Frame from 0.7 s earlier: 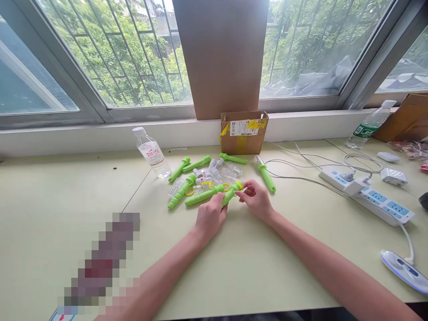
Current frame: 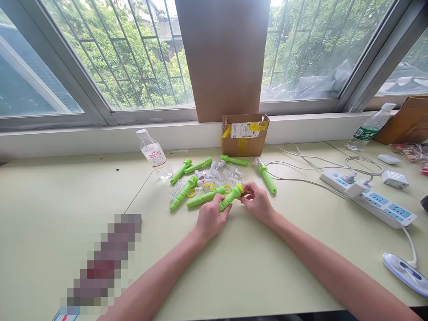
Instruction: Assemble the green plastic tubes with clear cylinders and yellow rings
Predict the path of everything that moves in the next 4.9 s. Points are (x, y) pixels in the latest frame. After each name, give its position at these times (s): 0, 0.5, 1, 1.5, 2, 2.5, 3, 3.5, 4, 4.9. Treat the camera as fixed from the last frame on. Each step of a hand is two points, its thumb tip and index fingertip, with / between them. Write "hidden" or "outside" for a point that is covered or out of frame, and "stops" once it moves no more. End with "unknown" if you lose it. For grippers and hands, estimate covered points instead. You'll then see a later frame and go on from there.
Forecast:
left hand: (230, 206)/(226, 202) (231, 205)/(226, 204) (233, 205)/(227, 205) (231, 201)/(230, 210) (227, 198)/(230, 209) (226, 198)/(230, 212) (229, 202)/(230, 212) (230, 205)/(224, 204) (229, 202)/(224, 205) (228, 199)/(226, 210)

